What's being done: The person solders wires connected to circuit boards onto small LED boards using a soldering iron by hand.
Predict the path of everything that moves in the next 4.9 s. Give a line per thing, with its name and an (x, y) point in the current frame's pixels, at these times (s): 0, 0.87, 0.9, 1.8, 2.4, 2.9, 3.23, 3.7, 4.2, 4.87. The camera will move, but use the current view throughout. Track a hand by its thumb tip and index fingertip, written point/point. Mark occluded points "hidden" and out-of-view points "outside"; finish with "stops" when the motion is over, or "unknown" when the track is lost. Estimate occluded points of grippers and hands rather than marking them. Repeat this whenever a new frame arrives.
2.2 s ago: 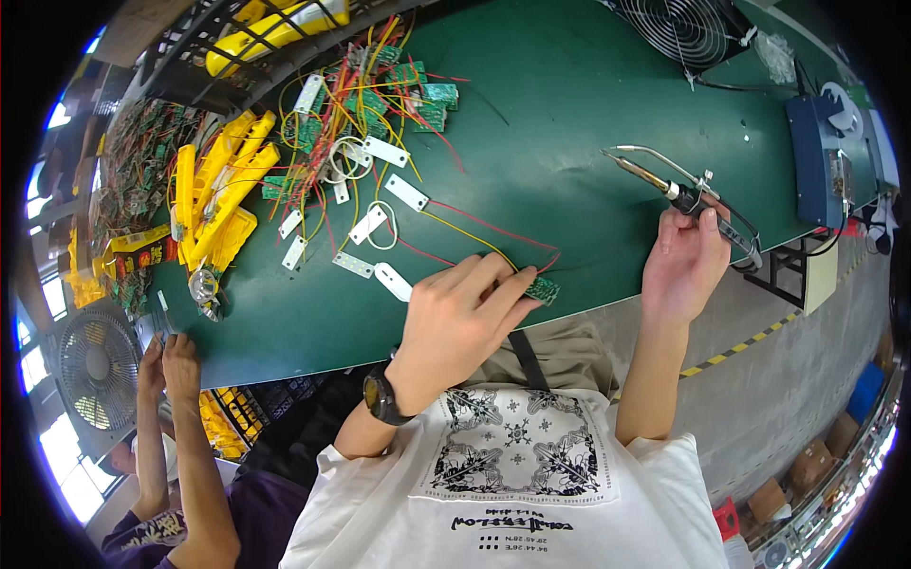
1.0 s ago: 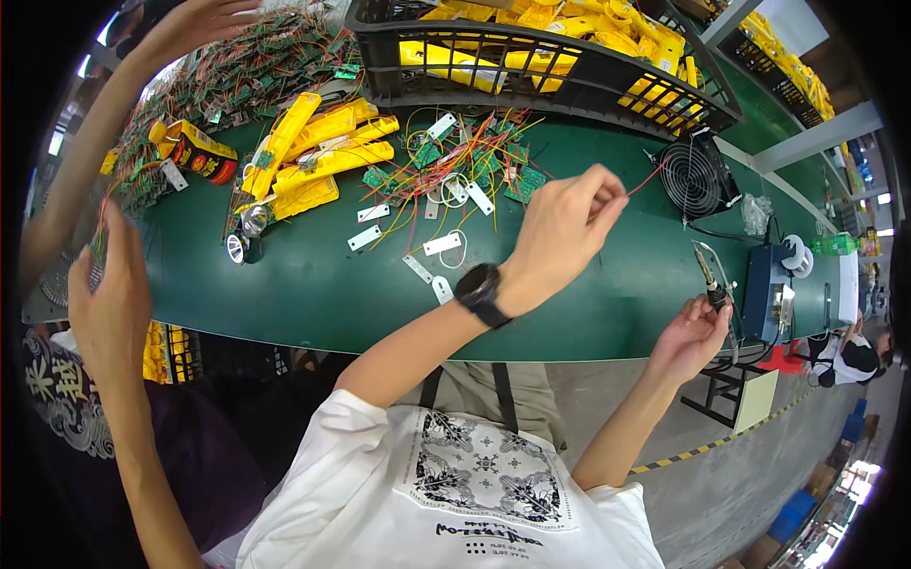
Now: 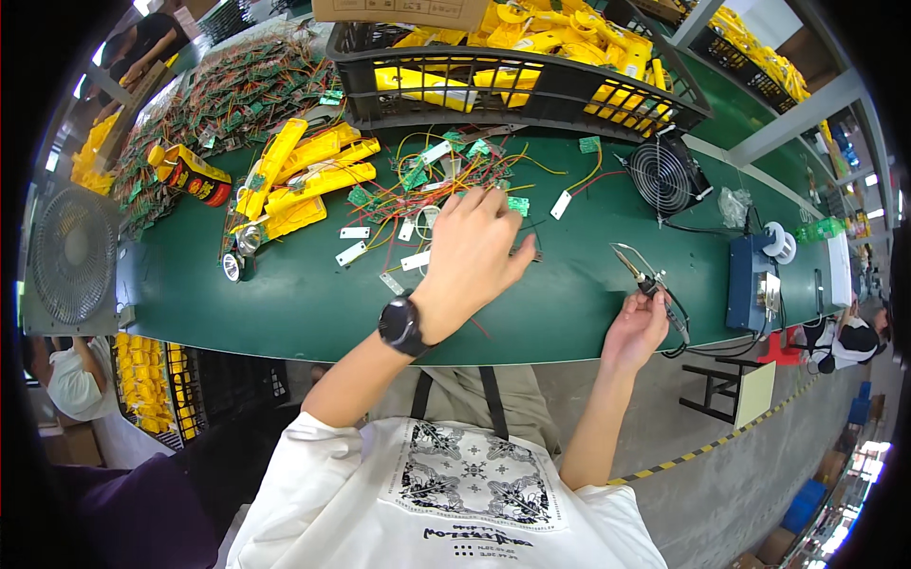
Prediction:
soldering iron with solder feed tube: (648, 284) (657, 282) (656, 283) (654, 281) (652, 282) (652, 283) (665, 292) (669, 298) (666, 300) (663, 305)
green circuit board wired to white LED board: (584, 175) (464, 137) (426, 118) hidden hidden hidden hidden hidden hidden hidden
green circuit board wired to white LED board: hidden hidden hidden hidden (486, 117) (543, 149) (589, 180) (518, 303) (534, 288) (557, 281)
left hand: (526, 235)/(512, 230) (436, 156)/(437, 150) (389, 131)/(390, 125) (511, 261)/(490, 241) (511, 32)/(486, 51) outside (567, 193)/(568, 181) (486, 350)/(491, 335) (491, 322)/(499, 304) (552, 273)/(542, 258)
right hand: (664, 297)/(657, 286) (670, 294)/(662, 286) (669, 293)/(661, 285) (669, 294)/(661, 287) (665, 291)/(658, 284) (667, 291)/(657, 285) (676, 304)/(671, 296) (680, 311)/(673, 299) stops

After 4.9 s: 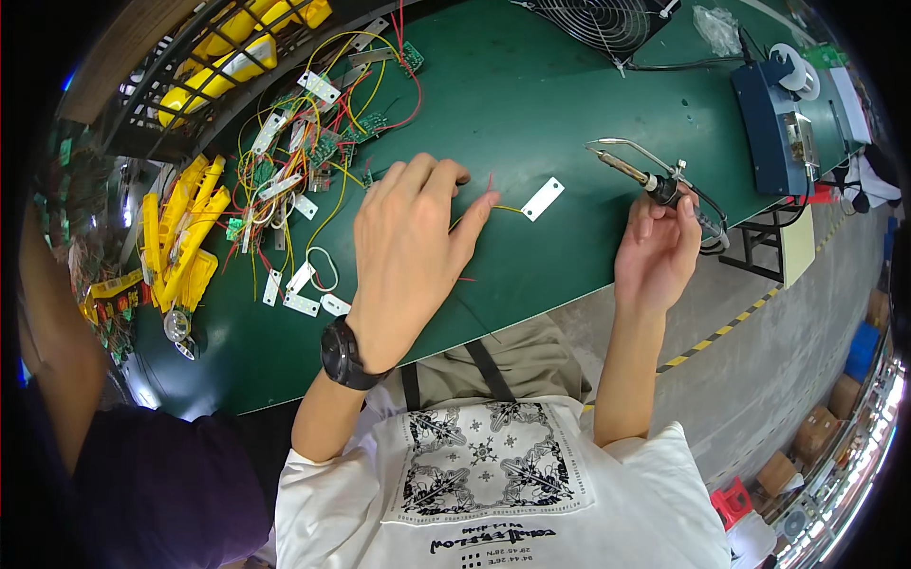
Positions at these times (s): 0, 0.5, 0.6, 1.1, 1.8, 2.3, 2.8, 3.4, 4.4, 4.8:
soldering iron with solder feed tube: (665, 189) (660, 189) (654, 189) (663, 206) (667, 227) (660, 229) (678, 225) (674, 222) (666, 220) (665, 219)
green circuit board wired to white LED board: (491, 208) (495, 201) (509, 203) (524, 222) (529, 223) (532, 219) (541, 218) (548, 213) (551, 204) (553, 203)
left hand: (481, 199)/(456, 187) (474, 195)/(473, 183) (489, 210)/(498, 192) (493, 250)/(514, 219) (512, 246)/(522, 223) (515, 244)/(525, 223) (523, 243)/(533, 219) (531, 228)/(539, 216) (538, 221)/(544, 212) (539, 220)/(541, 216)
right hand: (690, 203)/(671, 182) (686, 201)/(672, 178) (681, 198)/(666, 174) (681, 210)/(679, 186) (687, 237)/(683, 208) (677, 234)/(681, 202) (697, 228)/(695, 198) (696, 229)/(687, 205) (684, 229)/(687, 200) (688, 232)/(682, 199)

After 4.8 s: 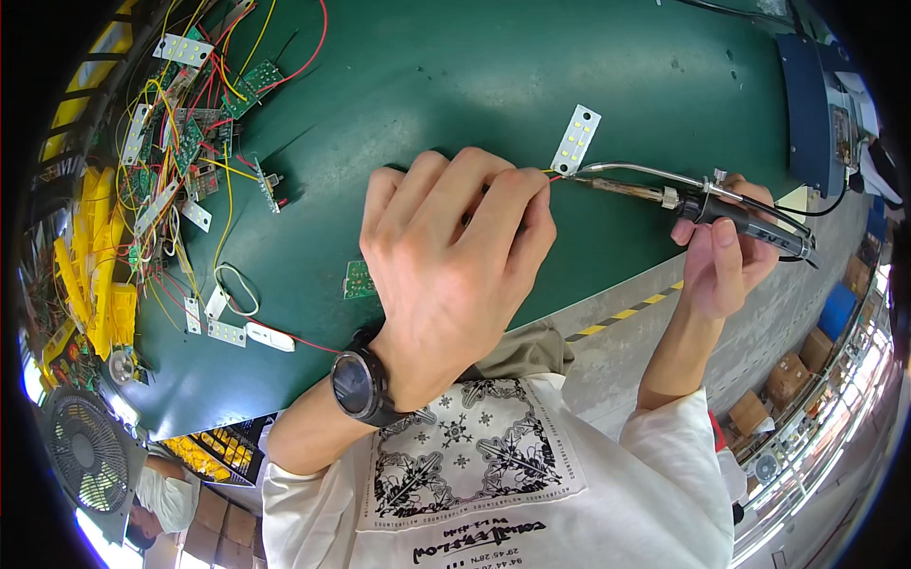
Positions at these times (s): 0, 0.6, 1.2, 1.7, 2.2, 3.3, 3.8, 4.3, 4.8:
soldering iron with solder feed tube: (695, 205) (716, 189) (636, 176) (634, 174) (649, 227) (642, 243) (641, 243) (641, 244) (663, 246)
green circuit board wired to white LED board: (547, 172) (528, 191) (409, 255) (455, 249) stops
left hand: (524, 196)/(529, 193) (500, 227)/(504, 219) (392, 229)/(386, 223) (426, 236)/(426, 229) (442, 254)/(451, 242) (448, 273)/(457, 249) (444, 273)/(466, 246) (451, 283)/(468, 246) (440, 274)/(465, 248)
right hand: (723, 230)/(719, 182) (743, 202)/(739, 166) (653, 177)/(653, 139) (656, 175)/(654, 141) (667, 234)/(675, 189) (662, 265)/(673, 202) (662, 266)/(673, 203) (663, 266)/(675, 206) (690, 263)/(690, 202)

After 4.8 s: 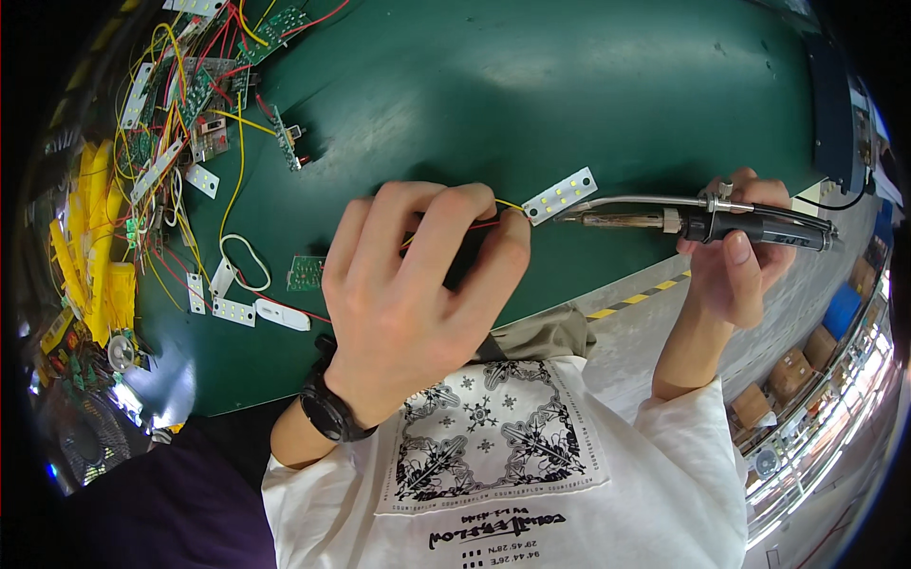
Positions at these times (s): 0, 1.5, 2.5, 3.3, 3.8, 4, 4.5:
soldering iron with solder feed tube: (705, 225) (704, 187) (710, 110) (718, 93) (720, 94) (720, 93) hidden
green circuit board wired to white LED board: (501, 209) (464, 205) (168, 383) (102, 341) (108, 359) stops
left hand: (472, 246)/(505, 216) (440, 226)/(436, 211) (159, 380)/(150, 361) (108, 353)/(99, 360) (247, 254)/(223, 264) (251, 246)/(225, 256) (282, 181)/(240, 180)
right hand: (733, 244)/(730, 183) (734, 194)/(735, 153) (742, 124)/(731, 104) (743, 102)/(736, 88) stops

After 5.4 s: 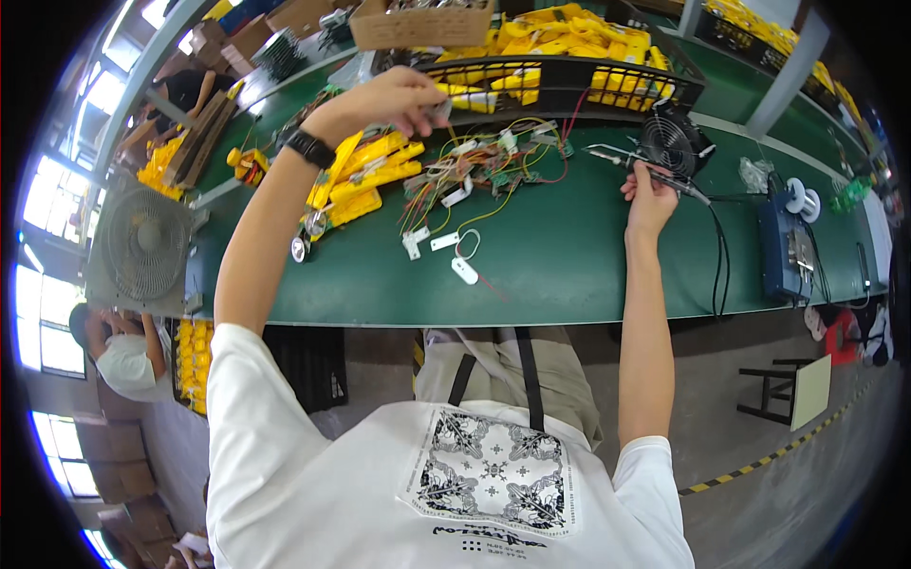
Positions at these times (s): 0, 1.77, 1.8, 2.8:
circuit board with LED board and loose red wire: (448, 128) (551, 198) (540, 214) (514, 231)
left hand: (448, 102)/(442, 118) (518, 211)/(528, 202) (511, 230)/(520, 220) (489, 285)/(488, 257)

